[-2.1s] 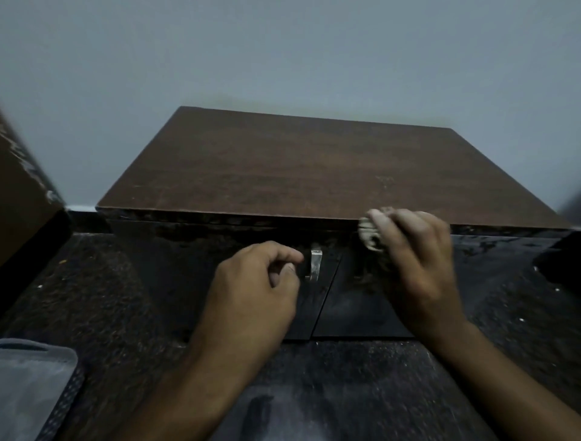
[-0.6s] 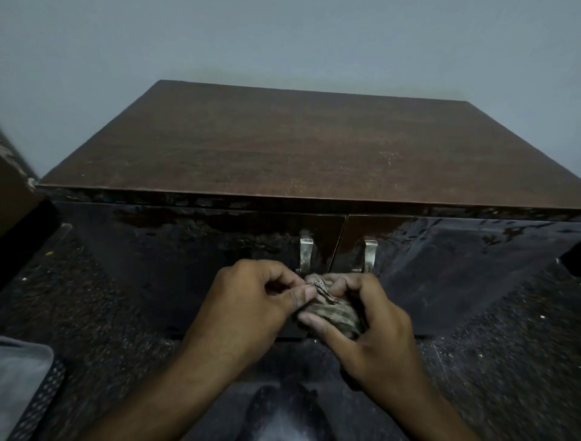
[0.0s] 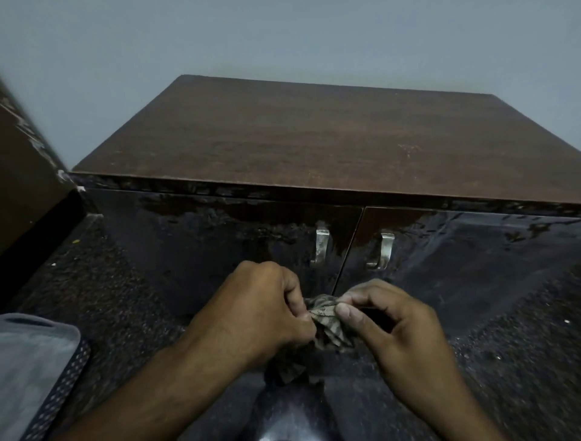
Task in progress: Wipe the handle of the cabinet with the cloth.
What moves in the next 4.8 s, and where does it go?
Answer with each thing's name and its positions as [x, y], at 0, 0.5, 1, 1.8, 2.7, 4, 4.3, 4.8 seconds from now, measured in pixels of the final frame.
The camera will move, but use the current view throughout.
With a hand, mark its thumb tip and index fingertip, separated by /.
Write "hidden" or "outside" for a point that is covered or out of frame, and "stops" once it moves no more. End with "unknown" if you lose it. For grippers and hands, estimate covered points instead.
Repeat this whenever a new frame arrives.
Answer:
striped olive cloth: [322, 327] [316, 348] [329, 357] [313, 244] [323, 265] [310, 307] [313, 306] [322, 300]
left hand: [316, 324]/[305, 323] [332, 312]/[327, 279] [332, 284]/[321, 294] [283, 252]/[286, 232] [304, 284]/[315, 232] [294, 279]/[311, 224] [303, 279]/[311, 221] [313, 283]/[319, 226]
right hand: [339, 308]/[340, 316] [326, 319]/[331, 306] [338, 330]/[351, 344] [305, 272]/[308, 251] [298, 298]/[311, 260] [321, 256]/[330, 246] [323, 257]/[323, 251] [323, 240]/[325, 238]

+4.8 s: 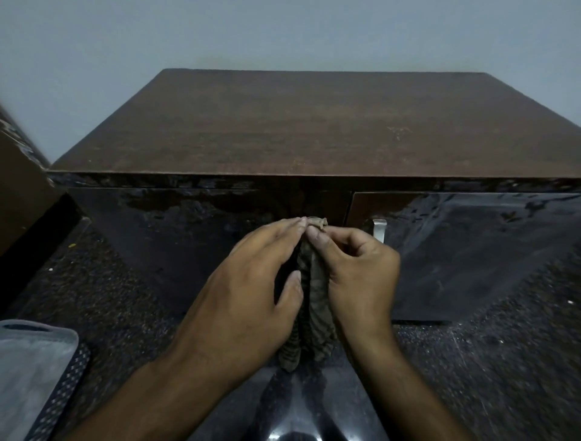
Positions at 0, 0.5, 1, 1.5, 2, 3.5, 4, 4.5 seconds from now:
striped olive cloth: [314, 291] [315, 304] [316, 264] [310, 284] [311, 279] [309, 286] [301, 282] [292, 278]
left hand: [302, 273]/[307, 215] [325, 299]/[322, 226] [345, 306]/[324, 227] [328, 287]/[315, 227] [315, 292]/[300, 226] [247, 301]/[282, 228] [258, 289]/[290, 218] [289, 274]/[296, 218]
right hand: [313, 230]/[315, 227] [322, 252]/[321, 254] [321, 252]/[306, 244] [327, 257]/[312, 243] [336, 241]/[329, 228] [240, 295]/[276, 252] unknown

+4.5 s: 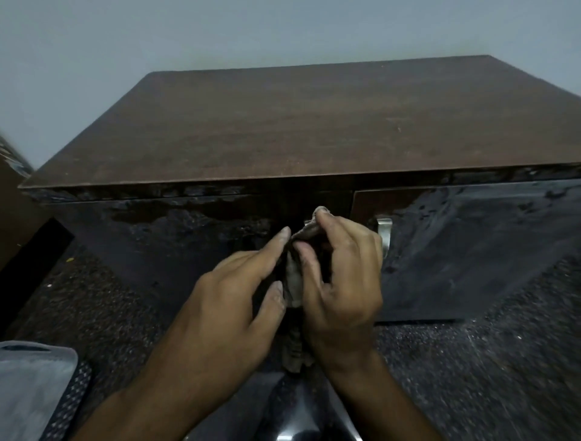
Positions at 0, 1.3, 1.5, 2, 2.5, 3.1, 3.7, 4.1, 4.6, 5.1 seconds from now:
striped olive cloth: [293, 286] [298, 296] [310, 311] [312, 280] [308, 282] [309, 284] [305, 291] [296, 284] [294, 290] [299, 288]
left hand: [288, 284]/[293, 223] [293, 295]/[311, 234] [290, 300]/[310, 232] [288, 293]/[316, 241] [282, 283]/[317, 239] [281, 293]/[318, 243] [283, 291]/[315, 238] [285, 298]/[323, 252] [276, 293]/[310, 246] [282, 287]/[313, 247]
right hand: [308, 229]/[322, 207] [307, 274]/[309, 276] [321, 277]/[325, 280] [337, 232]/[334, 217] [324, 220]/[322, 212] [334, 215]/[330, 202] [331, 261]/[330, 238] [309, 247]/[313, 224] [317, 263]/[316, 254] [317, 258]/[323, 254]

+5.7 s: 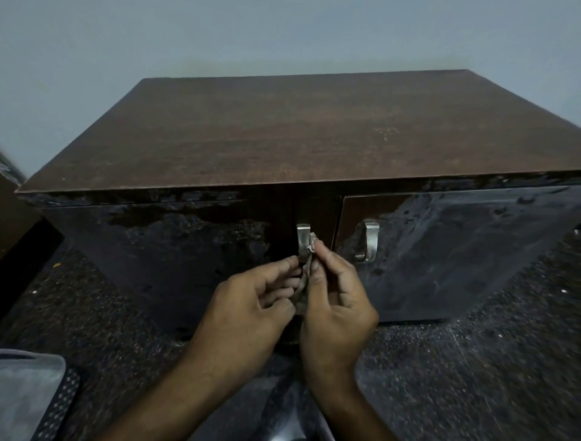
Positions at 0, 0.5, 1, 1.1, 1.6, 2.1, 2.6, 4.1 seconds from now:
striped olive cloth: [302, 284] [305, 292] [307, 295] [304, 288] [305, 301] [332, 319] [336, 298] [370, 296]
left hand: [284, 298]/[296, 250] [293, 274]/[302, 239] [291, 292]/[309, 254] [293, 294]/[313, 259] [293, 290]/[310, 247] [301, 296]/[313, 258] [333, 302]/[352, 271] [362, 288]/[371, 233]
right hand: [318, 263]/[323, 239] [312, 273]/[314, 250] [319, 253]/[305, 241] [321, 250]/[305, 239] [312, 282]/[310, 271] [352, 250]/[355, 247] [363, 252]/[364, 245] [402, 253]/[402, 251]

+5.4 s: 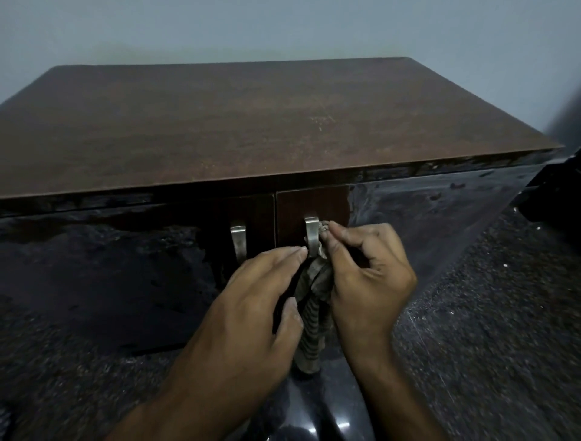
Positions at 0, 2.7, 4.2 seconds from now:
striped olive cloth: [313, 296] [306, 272] [305, 297]
left hand: [301, 303]/[309, 246] [258, 274]/[280, 248] [295, 279]/[310, 231]
right hand: [333, 234]/[334, 234] [312, 235]/[318, 221] [317, 240]/[323, 227]

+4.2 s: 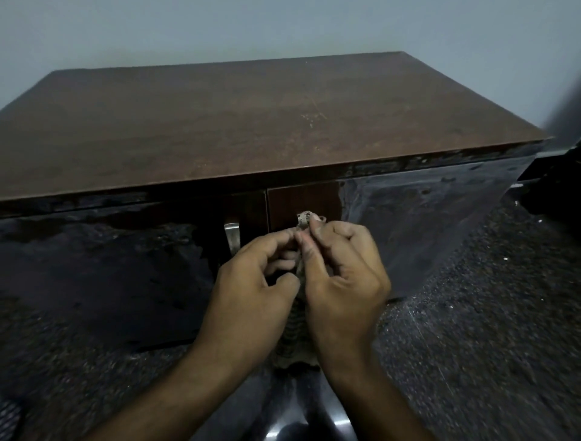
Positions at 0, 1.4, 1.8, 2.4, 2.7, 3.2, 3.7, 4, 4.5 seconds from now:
striped olive cloth: [299, 291] [297, 273] [298, 262] [315, 284] [308, 294] [319, 289] [312, 292] [316, 280] [314, 299]
left hand: [289, 274]/[303, 227] [272, 279]/[287, 223] [277, 282]/[297, 238] [297, 287]/[304, 233] [296, 288]/[307, 236] [294, 282]/[298, 225] [294, 281]/[299, 226] [295, 285]/[298, 230] [294, 281]/[294, 223]
right hand: [310, 236]/[316, 223] [309, 246]/[320, 239] [313, 243]/[320, 235] [324, 245]/[327, 227] [307, 262]/[308, 242] [325, 246]/[325, 222] [320, 236]/[320, 225] [326, 225]/[327, 212] [319, 258]/[319, 248]

